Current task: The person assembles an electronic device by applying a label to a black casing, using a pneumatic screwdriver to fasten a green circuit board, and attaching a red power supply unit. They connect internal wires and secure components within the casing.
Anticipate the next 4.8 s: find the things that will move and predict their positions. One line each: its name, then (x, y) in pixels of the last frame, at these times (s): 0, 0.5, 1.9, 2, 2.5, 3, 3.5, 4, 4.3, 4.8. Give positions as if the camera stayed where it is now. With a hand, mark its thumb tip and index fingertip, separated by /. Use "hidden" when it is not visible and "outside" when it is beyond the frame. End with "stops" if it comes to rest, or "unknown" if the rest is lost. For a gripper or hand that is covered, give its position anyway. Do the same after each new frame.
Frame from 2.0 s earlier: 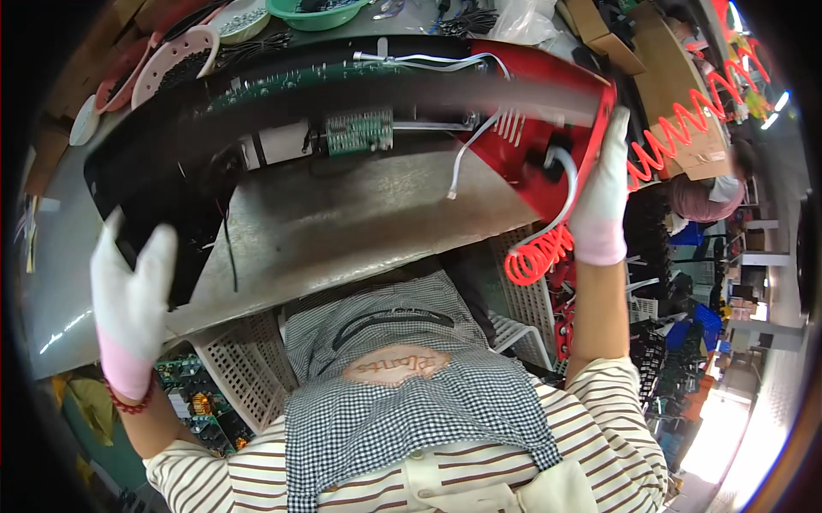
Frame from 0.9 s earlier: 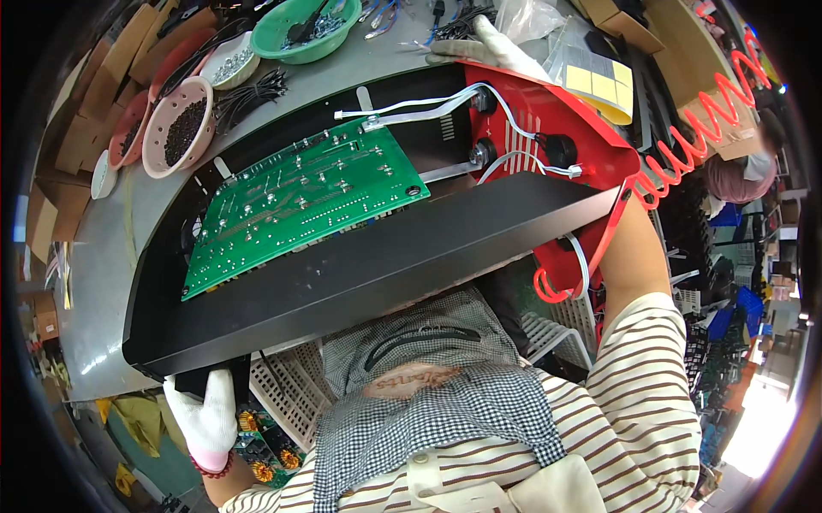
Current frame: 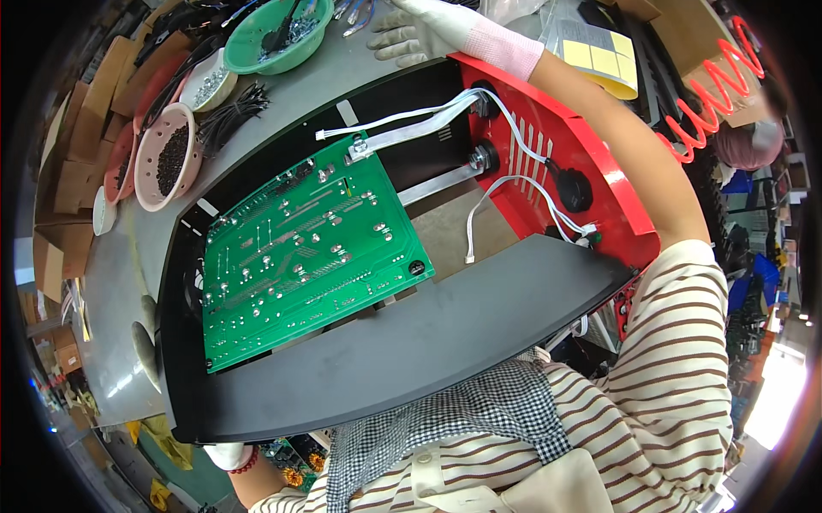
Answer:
long white ribbon cable: (417, 113) (417, 113) (417, 113) (417, 113) (417, 113) (490, 136) (495, 135) (419, 132) stops
right hand: outside/(366, 33) (349, 20)/(352, 48) outside/(386, 19) (437, 4)/(392, 31) (440, 146)/(433, 79) (450, 153)/(436, 120) (458, 146)/(466, 109) (523, 64)/(499, 46) (570, 164)/(530, 126) outside/(401, 33)

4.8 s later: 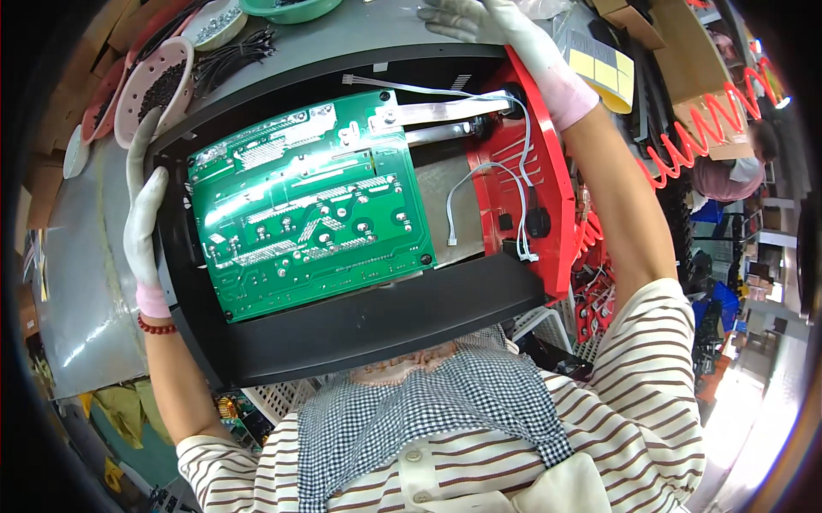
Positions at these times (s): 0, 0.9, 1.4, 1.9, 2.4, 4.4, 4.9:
black casing with red end panel and circuit board: (366, 212) (358, 227) (362, 213) (348, 180) (350, 214) (312, 121) (290, 70)
left hand: (155, 167)/(162, 114) (148, 265)/(172, 223) (140, 301)/(111, 233) (147, 308)/(131, 287) (150, 319)/(137, 293) (132, 139)/(152, 132) (150, 149)/(158, 124)
right hand: outside/(428, 4) (573, 125)/(523, 111) (583, 203)/(617, 115) (488, 237)/(583, 186) (460, 242)/(583, 219) (502, 7)/(478, 26) (505, 71)/(484, 56)

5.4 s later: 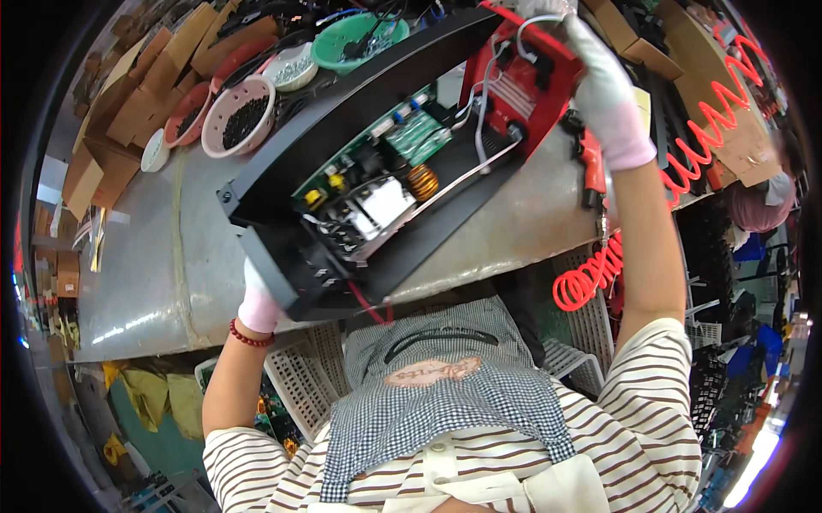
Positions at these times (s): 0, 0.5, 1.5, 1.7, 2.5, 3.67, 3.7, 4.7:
black casing with red end panel and circuit board: (392, 160) (409, 181) (409, 181) (409, 181) hidden (412, 162) (411, 163) (398, 173)
white ribbon cable from black socket: (537, 21) (445, 77) (506, 82) (505, 78) (504, 66) (515, 69) stops
white ribbon cable from green indicator: (483, 109) (483, 109) (483, 109) (483, 109) (483, 109) (483, 109) (483, 109) (485, 83)
left hand: (274, 233)/(291, 218) (276, 89)/(297, 53) (420, 160)/(426, 142) (423, 155)/(434, 127) unknown
right hand: (585, 13)/outside (457, 127)/(448, 115) (459, 170)/(465, 151) (465, 161)/(472, 145) (443, 116)/(450, 113) (484, 150)/(492, 150) (483, 148)/(490, 147) (482, 133)/(483, 132)

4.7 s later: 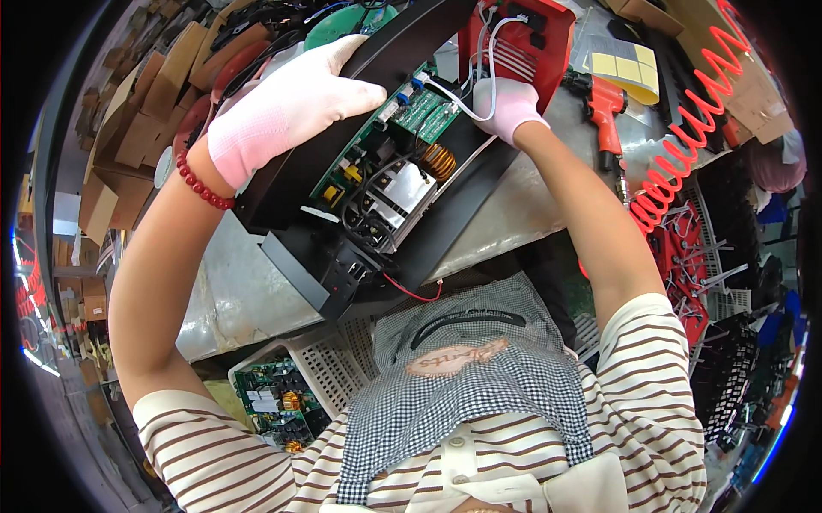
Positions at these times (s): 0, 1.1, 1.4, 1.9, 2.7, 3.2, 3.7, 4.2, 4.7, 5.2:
black casing with red end panel and circuit board: (398, 154) (407, 149) (407, 149) (407, 149) (380, 172) (372, 176) (369, 180) (398, 163) (403, 157) (402, 153)
white ribbon cable from green indicator: (479, 54) (469, 52) (463, 129) (451, 106) (453, 107) (439, 124) (438, 126) (427, 121) (441, 86) (441, 86)
long white ribbon cable: hidden hidden hidden hidden hidden hidden hidden hidden (440, 100) (457, 75)
left hand: (387, 97)/(368, 45) (398, 70)/(410, 48) (350, 149)/(403, 115) (377, 108)/(421, 40) (377, 102)/(357, 77) (387, 95)/(382, 84) (386, 99)/(379, 96) (357, 106)/(357, 74) (356, 108)/(345, 75) (364, 110)/(362, 73)
right hand: (487, 106)/(488, 106) (494, 138)/(489, 145) (475, 135)/(469, 103) (439, 115)/(442, 101) (430, 103)/(438, 97) (415, 122)/(419, 113) (409, 122)/(417, 114) (422, 130)/(434, 104) (457, 87)/(449, 79) (456, 83)/(450, 78)

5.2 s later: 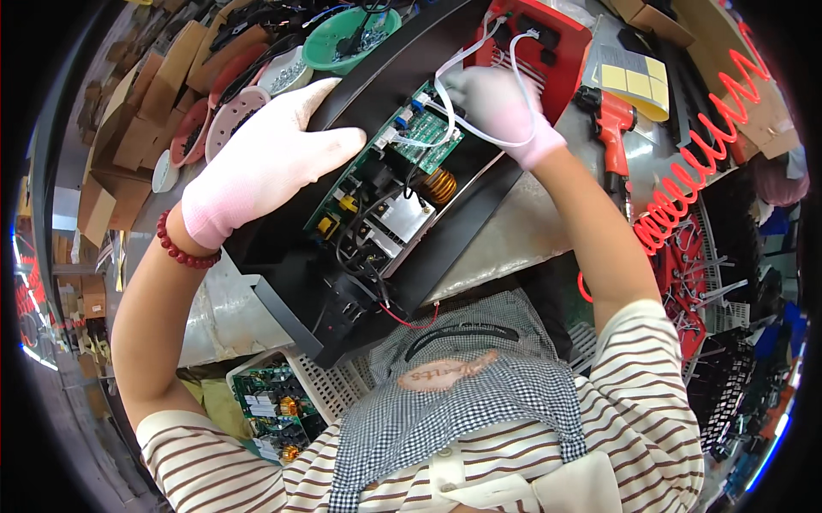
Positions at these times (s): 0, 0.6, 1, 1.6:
long white ribbon cable: (460, 87) (493, 102) (507, 98) (458, 105)
left hand: (357, 137)/(357, 92) (439, 57)/(453, 40) (486, 92)/(493, 75) (428, 115)/(430, 99)
right hand: (458, 97)/(452, 91) (510, 130)/(515, 131) (508, 130)/(504, 120) (460, 124)/(460, 91)

